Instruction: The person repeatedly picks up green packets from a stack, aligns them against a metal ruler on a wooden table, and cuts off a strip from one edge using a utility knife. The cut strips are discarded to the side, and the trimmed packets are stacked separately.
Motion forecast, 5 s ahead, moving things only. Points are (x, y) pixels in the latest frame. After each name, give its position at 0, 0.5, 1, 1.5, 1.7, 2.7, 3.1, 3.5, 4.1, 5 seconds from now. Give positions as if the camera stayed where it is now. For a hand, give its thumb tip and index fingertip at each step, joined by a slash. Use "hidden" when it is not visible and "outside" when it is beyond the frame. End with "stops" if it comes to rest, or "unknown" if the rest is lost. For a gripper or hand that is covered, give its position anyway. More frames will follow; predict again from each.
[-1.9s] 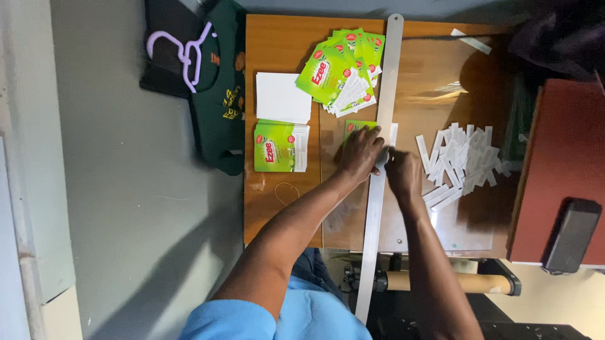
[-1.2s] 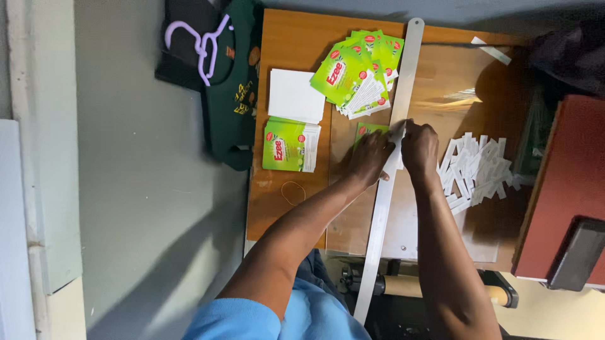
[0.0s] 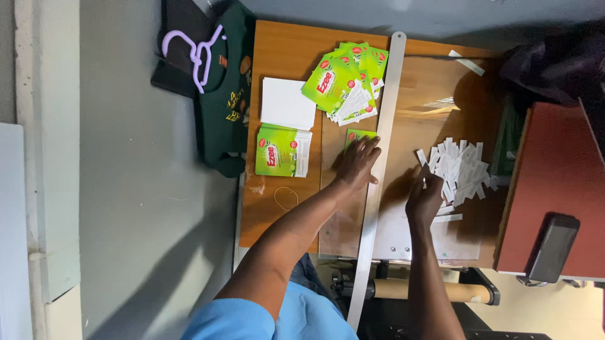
utility knife blade: (420, 181) (405, 193) (406, 193) (407, 191) (406, 191) (409, 189) stops
green Ezee packet: (362, 147) (351, 164) (341, 88) (337, 90) stops
green Ezee packet: (282, 154) (282, 154) (282, 154) (278, 157) (279, 157) (363, 154) (369, 155) stops
left hand: (376, 184)/(377, 154) (360, 183)/(363, 164) (349, 112)/(360, 90) (282, 187)/(288, 166) (281, 186)/(283, 176) (363, 165)/(373, 147) (374, 168)/(380, 148) stops
right hand: (422, 181)/(428, 176) (409, 194)/(415, 192) stops

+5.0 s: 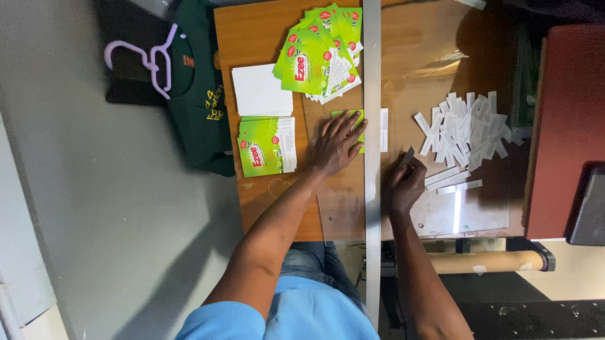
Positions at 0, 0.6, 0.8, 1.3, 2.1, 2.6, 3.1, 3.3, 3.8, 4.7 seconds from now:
utility knife blade: (406, 159) (406, 158) (405, 156) (381, 114) (382, 168) (418, 157) (411, 170) stops
green Ezee packet: (358, 131) (357, 131) (358, 129) (354, 127) (353, 127) (348, 131) (330, 136) (307, 65) stops
green Ezee packet: (268, 151) (268, 151) (268, 151) (268, 151) (268, 151) (268, 151) (268, 151) (268, 151) (268, 150) (347, 134)
white cut strip: hidden hidden hidden hidden (381, 146) (421, 146) stops
left hand: (364, 144)/(368, 122) (367, 147)/(366, 123) (372, 159)/(367, 122) (372, 151)/(368, 118) (371, 153)/(368, 117) (369, 161)/(363, 118) (337, 155)/(342, 128) (328, 92)/(328, 61) (284, 164)/(271, 140) (348, 155)/(351, 152)
right hand: (407, 164)/(412, 160) (406, 164)/(411, 159) (403, 161)/(412, 156) (383, 116)/(380, 106) (382, 174)/(379, 164) (425, 158)/(432, 153) (421, 171)/(425, 170) stops

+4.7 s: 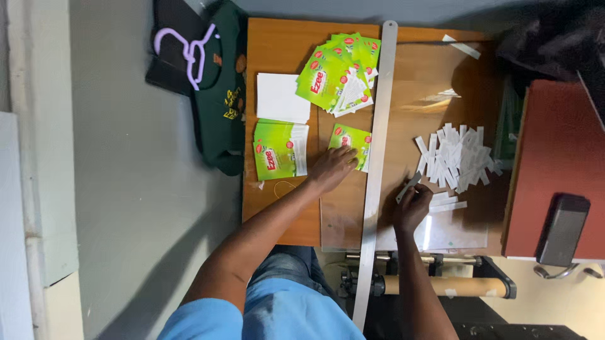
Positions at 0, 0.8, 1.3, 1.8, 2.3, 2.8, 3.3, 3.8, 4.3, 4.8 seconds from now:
utility knife blade: (409, 186) (409, 185) (409, 184) (410, 183) (409, 183) (409, 184) (401, 158) (385, 134) (379, 174) (388, 174)
green Ezee packet: (352, 148) (365, 149) stops
left hand: (353, 167)/(356, 164) (367, 160)/(376, 141) (368, 161)/(376, 143) (368, 161)/(376, 142) (368, 161)/(376, 142) (368, 160)/(377, 141) (375, 169)/(374, 143) (381, 169)/(375, 144) (373, 148)/(374, 142) (374, 155)/(373, 142)
right hand: (415, 187)/(420, 188) (414, 188)/(417, 186) (413, 188)/(416, 187) (414, 188)/(417, 187) (413, 189)/(418, 187) (414, 187)/(418, 186) (401, 155)/(406, 148) (392, 134)/(387, 129) (385, 180)/(382, 171) (388, 175)/(388, 167)

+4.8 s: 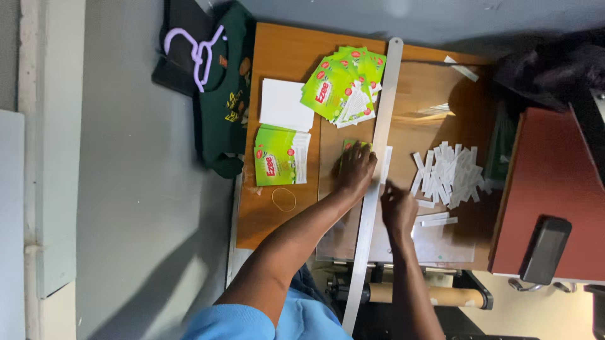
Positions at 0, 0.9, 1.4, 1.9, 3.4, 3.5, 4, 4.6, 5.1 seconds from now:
utility knife blade: (386, 189) (384, 197) (406, 178) (398, 199) (391, 204) (392, 205) (393, 205) (380, 207) (379, 206)
green Ezee packet: (362, 160) (361, 160) (355, 161) (344, 158) (325, 87) stops
green Ezee packet: (280, 161) (280, 161) (280, 161) (280, 161) (321, 159) (333, 160) (355, 160) (363, 161) (365, 161)
white cut strip: (386, 164) (386, 164) (406, 163) (415, 170) stops
left hand: (372, 168)/(372, 155) (374, 183)/(374, 153) (365, 185)/(369, 155) (344, 167)/(350, 159) (319, 167)/(328, 171) (334, 173)/(339, 176) (355, 171)/(368, 153) (367, 173)/(374, 152) (368, 172)/(375, 151)
right hand: (386, 189)/(386, 181) (380, 197)/(386, 194) (405, 180)/(405, 176) (403, 199)/(408, 192) (395, 205)/(399, 198) (396, 204)/(400, 198) (396, 205)/(400, 196) (380, 209)/(380, 205) (380, 209)/(380, 203)

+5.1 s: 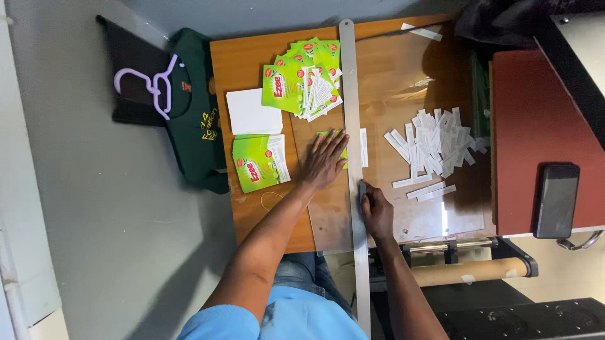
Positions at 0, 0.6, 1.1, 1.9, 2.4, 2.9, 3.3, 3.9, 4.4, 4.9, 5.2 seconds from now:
utility knife blade: (362, 191) (362, 191) (362, 191) (368, 160) (361, 127) (355, 135) (358, 177) (359, 132) (359, 183) (359, 133) (360, 160)
left hand: (347, 160)/(348, 137) (347, 160)/(349, 138) (347, 160)/(348, 137) (352, 150)/(350, 139) (351, 148)/(351, 139) (354, 153)/(353, 142) (352, 147)/(351, 136) (353, 156)/(351, 137) (351, 150)/(350, 138) stops
right hand: (364, 193)/(363, 188) (363, 194)/(364, 190) (363, 193)/(364, 189) (365, 163)/(371, 153) (362, 129)/(363, 118) (365, 138)/(357, 131) (363, 182)/(359, 173) (363, 131)/(359, 123) (361, 190)/(358, 181) (364, 131)/(361, 124) (359, 163)/(360, 155)

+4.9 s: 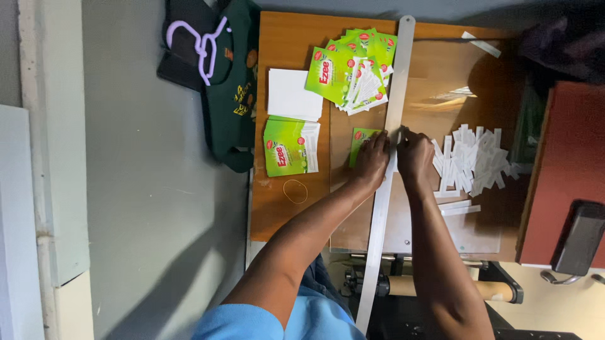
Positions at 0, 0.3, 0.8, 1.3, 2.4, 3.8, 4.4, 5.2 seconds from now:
utility knife blade: (399, 137) (394, 165) (436, 168) (409, 191) (408, 190) (415, 192) stops
green Ezee packet: (372, 149) (373, 149) (371, 150) (346, 163) (343, 80) stops
green Ezee packet: (291, 150) (291, 150) (291, 150) (291, 150) (293, 155) (380, 148) stops
left hand: (386, 155)/(388, 140) (385, 153)/(388, 139) (385, 184)/(388, 142) (357, 182)/(360, 167) (294, 186)/(301, 169) (380, 165)/(387, 144) stops
right hand: (406, 136)/(403, 128) (393, 167)/(394, 159) (436, 170)/(438, 171) (414, 194)/(416, 193) (411, 194)/(414, 193) (421, 192)/(418, 195) stops

